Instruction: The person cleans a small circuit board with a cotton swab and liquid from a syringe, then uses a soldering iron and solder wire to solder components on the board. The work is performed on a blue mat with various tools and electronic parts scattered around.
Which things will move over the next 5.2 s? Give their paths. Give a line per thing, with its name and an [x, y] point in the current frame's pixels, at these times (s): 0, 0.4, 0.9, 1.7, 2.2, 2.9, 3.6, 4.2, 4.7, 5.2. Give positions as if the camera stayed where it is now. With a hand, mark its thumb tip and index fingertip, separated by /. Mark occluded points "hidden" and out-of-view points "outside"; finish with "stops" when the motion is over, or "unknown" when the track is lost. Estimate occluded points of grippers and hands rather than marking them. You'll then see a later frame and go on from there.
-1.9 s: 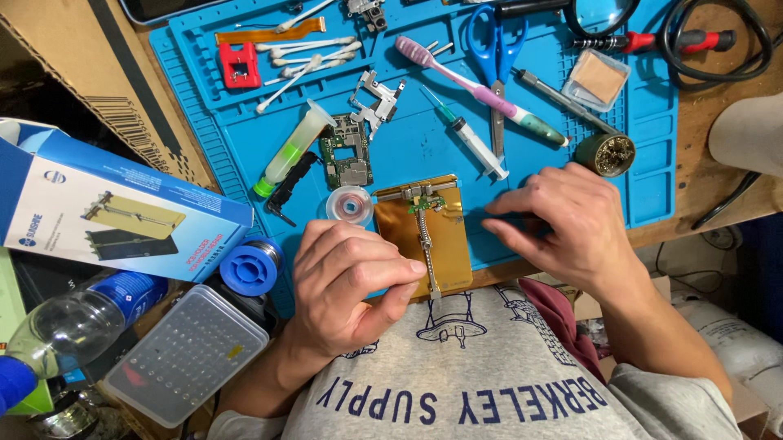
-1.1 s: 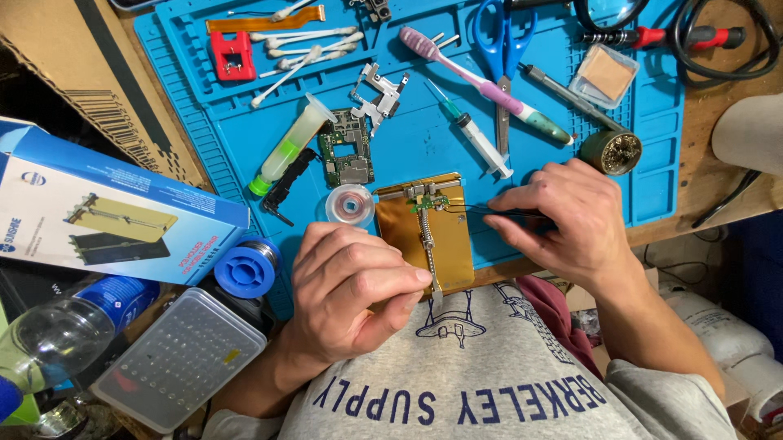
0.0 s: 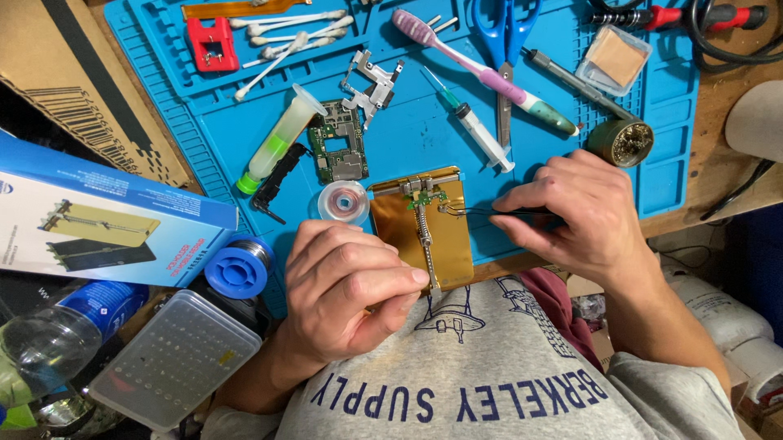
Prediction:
black curved tweezers: [504, 213] [513, 214] [506, 215] [507, 211] [505, 211] [549, 197] [534, 218] [527, 221] stops
left hand: [416, 284]/[422, 274] [418, 280]/[423, 274] [418, 282]/[422, 273] [417, 280]/[421, 271] [416, 277]/[422, 271] [407, 315]/[420, 285] [332, 284]/[380, 313] [402, 324]/[423, 333] [424, 326]/[445, 333] [426, 335]/[455, 337]
right hand: [488, 217]/[501, 205] [495, 219]/[511, 205] [488, 220]/[501, 208] [492, 216]/[504, 206] [487, 216]/[500, 205] [543, 202]/[557, 186] [529, 203]/[531, 206] [574, 164]/[601, 139] [594, 116]/[631, 83] [586, 111]/[603, 112]

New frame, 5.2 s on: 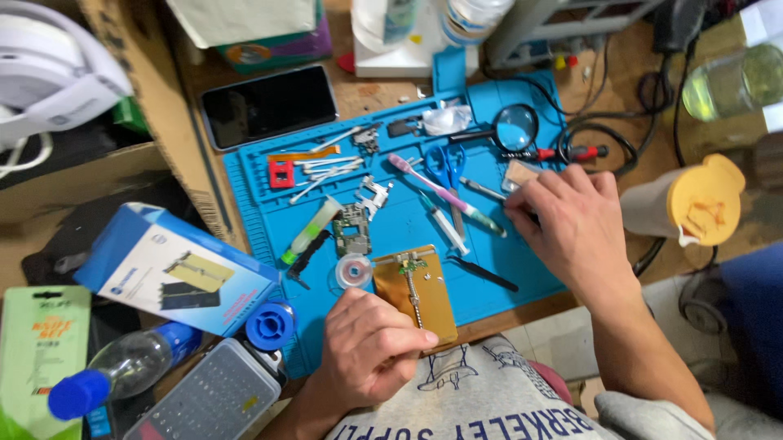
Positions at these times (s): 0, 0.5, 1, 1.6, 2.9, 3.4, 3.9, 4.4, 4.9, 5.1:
blue spool of solder wire: [269, 325] [269, 325] [269, 325] [269, 325] [337, 336] [403, 319] [437, 318] [455, 314] [462, 323] [455, 329]
left hand: [413, 338]/[432, 336] [401, 330]/[424, 324] [425, 344]/[449, 350] [412, 355]/[434, 358] [331, 345]/[333, 299] [390, 320]/[417, 288] [458, 309]/[451, 286] [501, 311]/[486, 282] [516, 316]/[501, 290] [507, 321]/[494, 295]
right hand: [510, 204]/[519, 203] [482, 210]/[517, 216] [658, 206]/[655, 208] [447, 296]/[448, 294] [398, 313]/[397, 286] [428, 300]/[428, 294] [483, 298]/[477, 292] [633, 346]/[634, 352] [572, 275]/[583, 273] [601, 259]/[594, 249]

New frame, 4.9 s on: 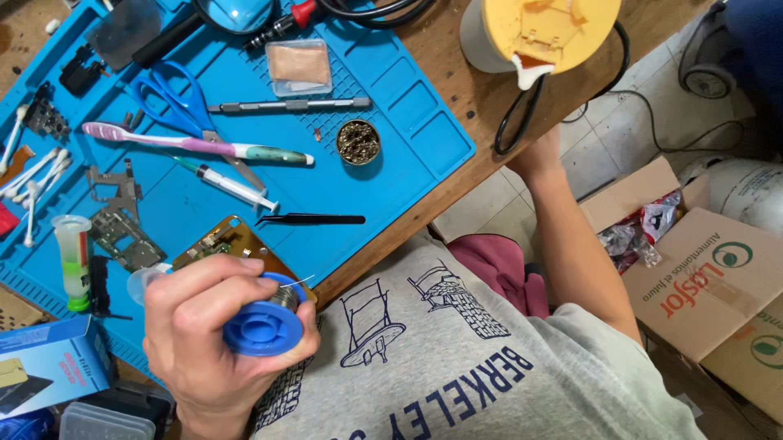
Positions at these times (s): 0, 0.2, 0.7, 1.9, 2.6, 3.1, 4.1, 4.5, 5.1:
blue spool of solder wire: [267, 319] [265, 327] [267, 325] [192, 336] [214, 303] [214, 302] [212, 303] [217, 300] [205, 302]
soldering iron with teal grip: hidden hidden hidden [314, 244] [263, 228] [262, 229] [257, 234] [254, 236] [260, 237]
left hand: [315, 293]/[257, 287] [312, 300]/[258, 292] [307, 301]/[257, 292] [196, 342]/[153, 329] [213, 285]/[174, 280] [211, 283]/[174, 281] [214, 282]/[164, 279] [220, 279]/[175, 278] [217, 278]/[145, 282]
right hand: [503, 127]/[515, 119] [532, 93]/[520, 83] [536, 142]/[549, 157] [315, 262]/[327, 224] [260, 242]/[274, 206] [256, 241]/[273, 206] [254, 245]/[266, 214] [251, 247]/[263, 214] [256, 249]/[270, 215]

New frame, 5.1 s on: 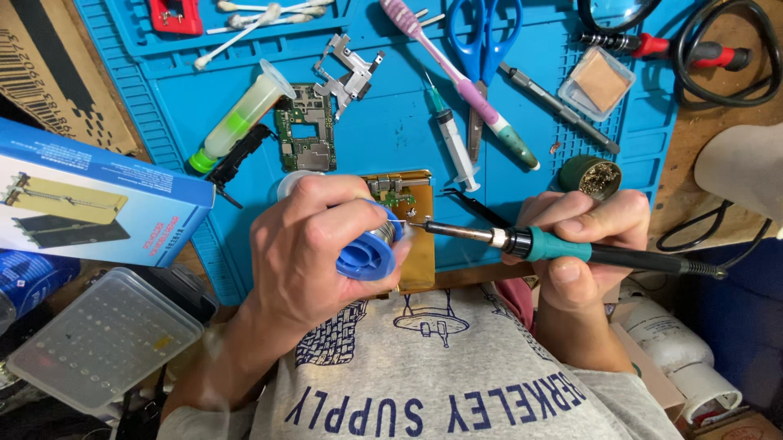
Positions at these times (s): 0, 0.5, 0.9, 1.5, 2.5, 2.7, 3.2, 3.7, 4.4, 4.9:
blue spool of solder wire: [368, 246] [370, 247] [348, 247] [283, 284] [314, 293] [311, 284] stops
soldering iron with teal grip: [555, 247] [555, 247] [566, 243] [598, 263] [529, 255] [523, 253] [520, 252] [518, 256] stops
left hand: [413, 235]/[375, 211] [410, 243]/[385, 217] [396, 246]/[365, 221] [337, 296]/[277, 259] [362, 290]/[323, 264] [362, 281]/[318, 261] stops
right hand: [559, 260]/[574, 231] [562, 259]/[575, 231] [579, 260]/[582, 228] [662, 270]/[602, 245] [529, 273]/[552, 246] [525, 267]/[549, 247] [518, 268]/[542, 244] [513, 271]/[545, 251] [509, 275]/[542, 248] [510, 276]/[544, 254]

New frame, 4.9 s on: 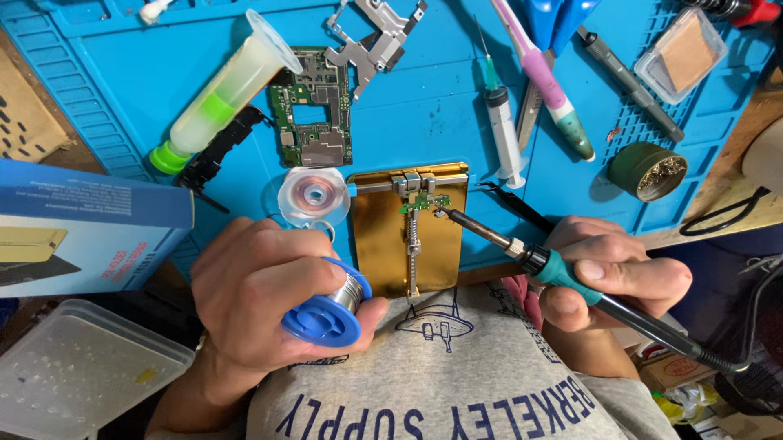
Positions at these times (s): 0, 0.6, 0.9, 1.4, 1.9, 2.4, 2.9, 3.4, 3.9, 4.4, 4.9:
blue spool of solder wire: [327, 307] [326, 308] [326, 306] [325, 303] [332, 304] [339, 305] [341, 300] [387, 296] [403, 294] [432, 350] [419, 356]
soldering iron with teal grip: [565, 274] [563, 275] [564, 274] [563, 275] [563, 276] [560, 276] [569, 281] [580, 299] [638, 268] [564, 293] [577, 281]
left hand: [389, 300]/[333, 283] [389, 299]/[335, 283] [391, 295]/[339, 283] [387, 293]/[333, 287] [378, 306]/[336, 278] [397, 321]/[345, 271] [395, 315]/[348, 267] [421, 302]/[399, 257] [427, 289]/[418, 277] [461, 364]/[448, 331] [440, 373]/[441, 311]
right hand: [556, 294]/[604, 276] [553, 295]/[602, 273] [555, 295]/[603, 275] [554, 295]/[602, 275] [554, 296]/[601, 275] [555, 295]/[598, 278] [563, 299]/[606, 283] [578, 320]/[613, 300] [635, 316]/[647, 300] [479, 321]/[569, 346] [496, 308]/[588, 326]

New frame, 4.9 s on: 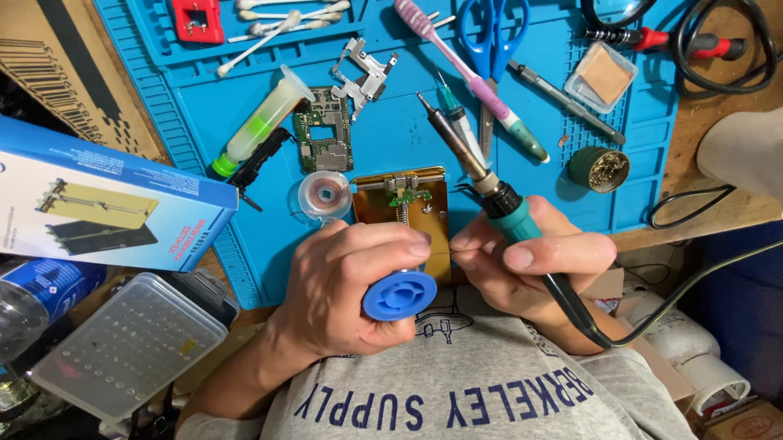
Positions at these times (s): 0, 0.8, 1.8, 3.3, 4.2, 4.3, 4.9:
blue spool of solder wire: [399, 288] [365, 278] [371, 259] [379, 262] [340, 263] stops
soldering iron with teal grip: [516, 222] [579, 233] [553, 253] [559, 260] [545, 252] [540, 250] [528, 245]
left hand: [416, 305]/[414, 251] [385, 314]/[362, 241] [392, 282]/[368, 220] [400, 281]/[378, 223] [343, 305]/[331, 224] stops
right hand: [463, 258]/[523, 249] [622, 284]/[598, 246] [575, 277]/[582, 252] [572, 277]/[582, 254] [547, 269]/[570, 246] [539, 264]/[562, 244] [527, 256]/[553, 241]

